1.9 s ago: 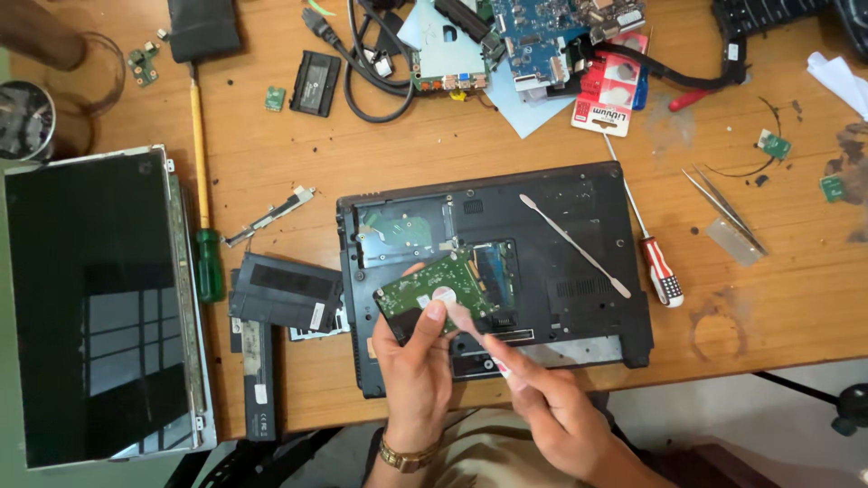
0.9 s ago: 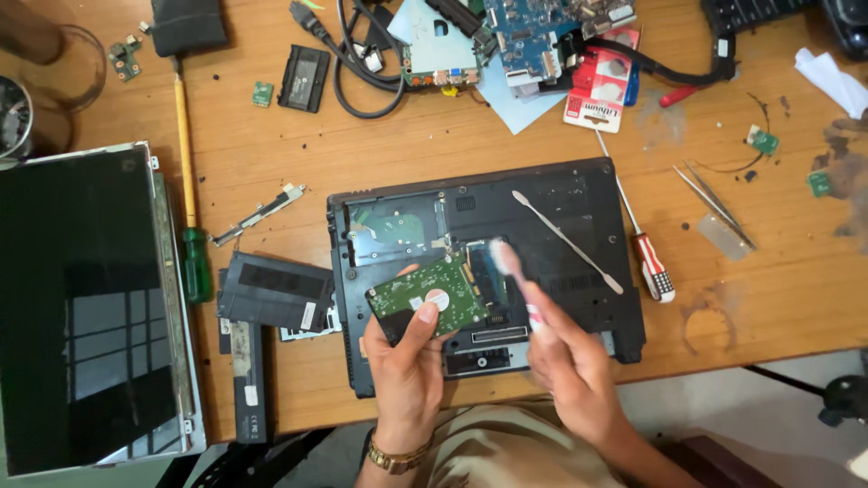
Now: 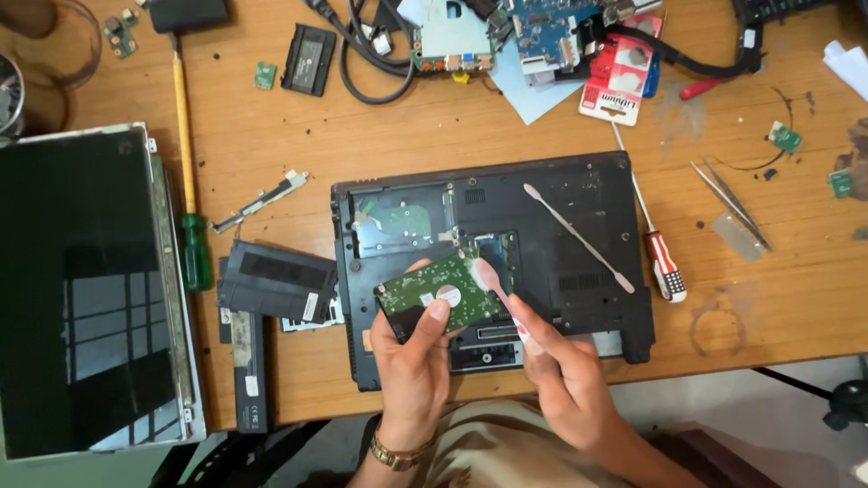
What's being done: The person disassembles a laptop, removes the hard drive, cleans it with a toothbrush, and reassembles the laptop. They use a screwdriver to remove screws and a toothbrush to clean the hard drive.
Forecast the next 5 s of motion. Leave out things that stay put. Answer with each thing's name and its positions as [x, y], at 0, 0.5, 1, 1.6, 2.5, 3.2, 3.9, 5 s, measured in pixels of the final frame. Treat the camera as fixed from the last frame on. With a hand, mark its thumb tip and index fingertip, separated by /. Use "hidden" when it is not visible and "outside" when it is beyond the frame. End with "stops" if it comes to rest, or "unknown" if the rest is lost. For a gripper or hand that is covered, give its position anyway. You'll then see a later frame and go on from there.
laptop hard drive: [435, 293] [426, 290] [434, 296] [427, 290] [435, 299] [437, 306] [431, 320] [432, 319]
pink toothbrush: [522, 329] [512, 331] [517, 329] [518, 335] [520, 335] [546, 310] [548, 340] [511, 362]
left hand: [439, 304]/[425, 265] [430, 303]/[416, 266] [432, 306]/[419, 264] [428, 303]/[416, 264] [428, 301]/[423, 264] [426, 304]/[430, 273] [418, 313]/[429, 265] [428, 291]/[465, 261]
right hand: [530, 351]/[518, 305] [523, 351]/[506, 307] [525, 349]/[510, 303] [528, 351]/[512, 306] [529, 354]/[512, 308] [558, 340]/[548, 294] [562, 370]/[526, 339] [539, 382]/[517, 344]

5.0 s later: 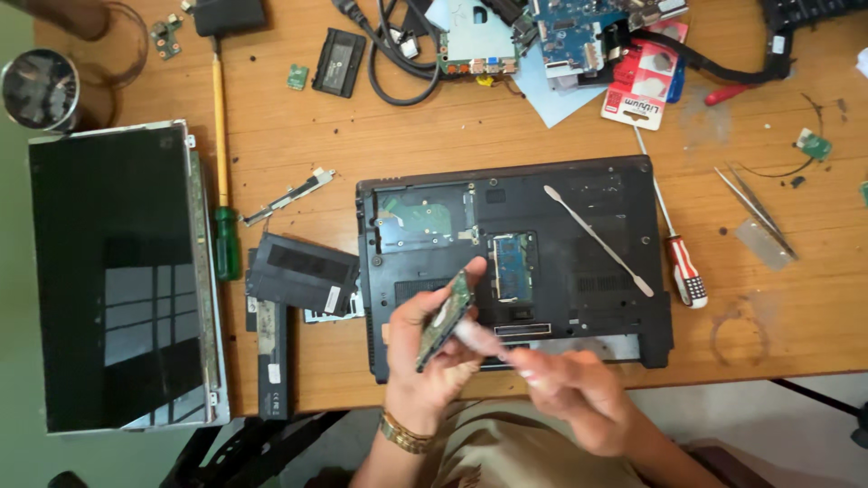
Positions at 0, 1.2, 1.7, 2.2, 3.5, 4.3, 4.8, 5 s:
laptop hard drive: [445, 320] [544, 344] [556, 305] [479, 242] [519, 359] [515, 285] [518, 286] [507, 282]
pink toothbrush: [522, 366] [644, 314] [660, 233] [596, 375] [620, 318] [602, 312] [606, 327] [600, 364]
left hand: [442, 292]/[479, 264] [523, 312]/[568, 307] [506, 344]/[538, 309] [478, 305]/[438, 240] [492, 326]/[473, 254] [505, 319]/[477, 258] [502, 320]/[477, 259] [498, 313]/[471, 257]
right hand: [550, 387]/[529, 348] [599, 336]/[597, 303] [608, 255]/[605, 270] [550, 359]/[542, 355] [570, 337]/[551, 339] [557, 317]/[540, 312] [556, 318]/[552, 311] [556, 318]/[557, 300]

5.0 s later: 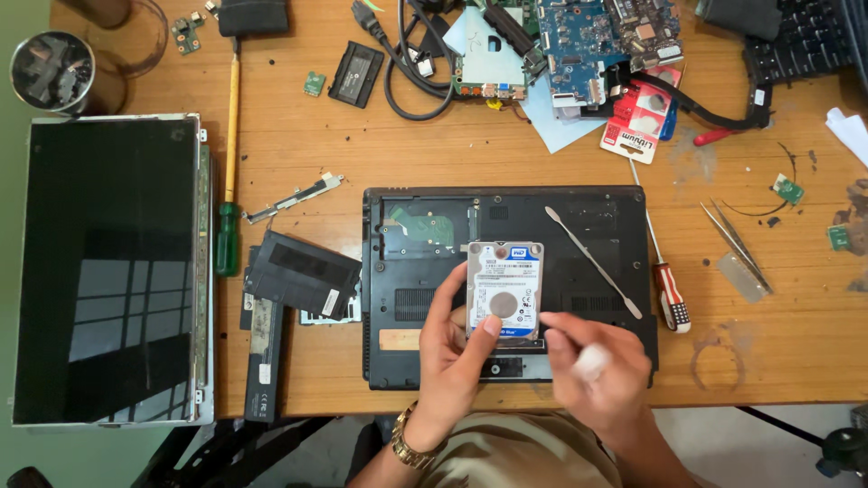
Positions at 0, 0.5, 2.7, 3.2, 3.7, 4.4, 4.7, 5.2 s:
laptop hard drive: [503, 291] [503, 286] [497, 283] [477, 270] [498, 293] [483, 281] [508, 296] [504, 290]
pink toothbrush: [591, 373] [516, 318] [709, 263] stops
black marker pen: hidden hidden hidden hidden [569, 335] [656, 349] [639, 330] [628, 329]
black marker cap: hidden hidden hidden hidden [523, 327] [499, 353] [508, 376] [515, 369]
left hand: [494, 321]/[469, 266] [494, 317]/[477, 270] [485, 312]/[469, 260] [478, 307]/[489, 285] [514, 339]/[507, 315] [473, 322]/[485, 321] [489, 331]/[498, 336] [491, 327]/[501, 328]
right hand: [549, 329]/[552, 311] [504, 329]/[506, 266] unknown

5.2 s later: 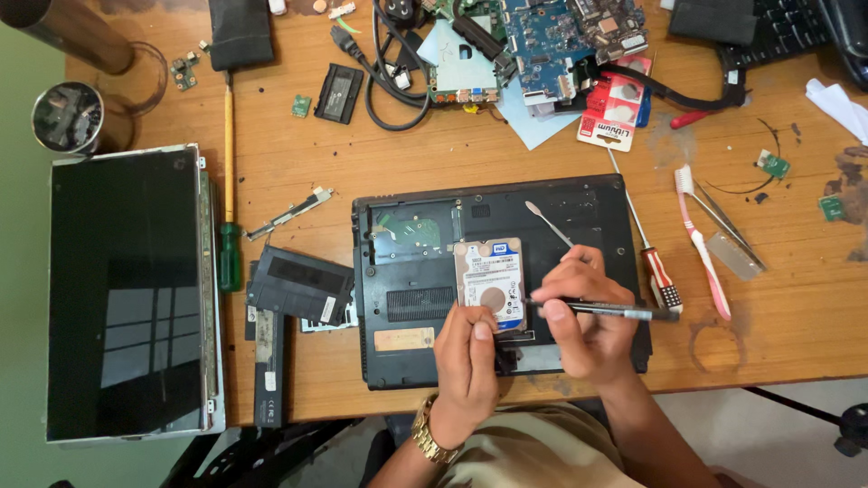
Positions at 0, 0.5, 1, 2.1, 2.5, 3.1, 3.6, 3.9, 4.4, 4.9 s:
laptop hard drive: [490, 285] [495, 286] [496, 287] [466, 271] [477, 282] [479, 286] [463, 277] [462, 277] [377, 346] [378, 325]
black marker pen: [604, 309] [584, 308] [589, 302] [586, 367] [561, 355] [549, 343] [697, 238] [712, 223] stops
black marker cap: [503, 361] hidden hidden [482, 315] [487, 326] [495, 334] [684, 200] [701, 192] stops
left hand: [479, 322]/[491, 323] [486, 323]/[498, 324] [487, 322]/[498, 324] [457, 306]/[465, 303] [477, 321]/[479, 317] [483, 328]/[476, 325] [473, 315]/[475, 305] [476, 318]/[469, 290] [360, 348]/[347, 319] [400, 346]/[351, 307]
right hand: [549, 301]/[538, 294] [530, 294]/[524, 287] [537, 288]/[528, 283] [533, 360]/[542, 348] [506, 351]/[517, 332] [548, 354]/[566, 346] [688, 260]/[692, 254] [673, 255]/[695, 241] [600, 277]/[617, 258] [692, 246]/[711, 245]

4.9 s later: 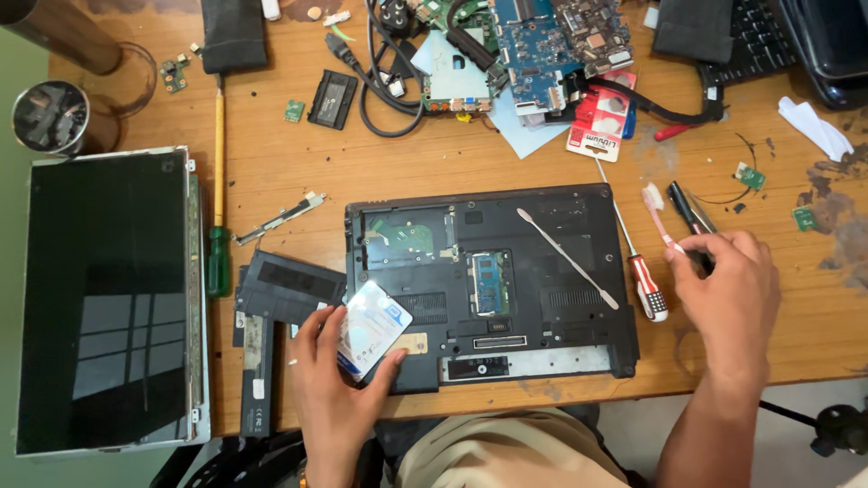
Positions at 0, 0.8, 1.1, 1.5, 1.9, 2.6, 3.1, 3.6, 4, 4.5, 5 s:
laptop hard drive: [369, 329] [381, 340] [381, 327] [382, 329] [391, 323] [385, 314] stops
pink toothbrush: [677, 248] [504, 252] [483, 271] [472, 279] [540, 218] [524, 240] [523, 237] stops
left hand: [392, 350]/[342, 312] [335, 325]/[332, 331] [380, 339]/[367, 328] [384, 341]/[373, 331] [401, 304]/[393, 301] [437, 227]/[438, 238] stops
right hand: [671, 252]/[688, 251] [527, 267]/[508, 236] [503, 285]/[476, 258] [509, 283]/[476, 254] [560, 236]/[548, 207] [539, 255]/[530, 227] stops

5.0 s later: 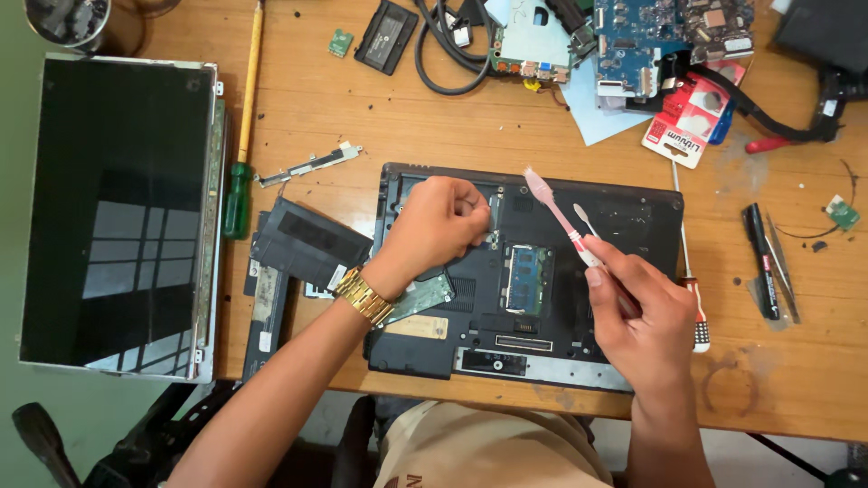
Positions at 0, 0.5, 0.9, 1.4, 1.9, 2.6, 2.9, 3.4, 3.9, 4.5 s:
pink toothbrush: [580, 247] [581, 246] [579, 249] [578, 250] [574, 252] [575, 249] [571, 249] [571, 255] [565, 252] [559, 248]
left hand: [484, 213]/[482, 226] [483, 210]/[484, 219] [487, 217]/[484, 222] [481, 213]/[479, 218] [482, 211]/[486, 215] [465, 207]/[474, 212] [447, 231]/[458, 239] [307, 184]/[270, 139] [477, 244]/[478, 187] [478, 288]/[464, 226]
right hand: [591, 270]/[592, 240] [591, 270]/[591, 238] [588, 272]/[588, 241] [589, 275]/[589, 243] [586, 276]/[586, 244] [584, 276]/[586, 242] [583, 273]/[582, 241] [582, 275]/[580, 245] [574, 270]/[572, 241] [574, 268]/[568, 239]

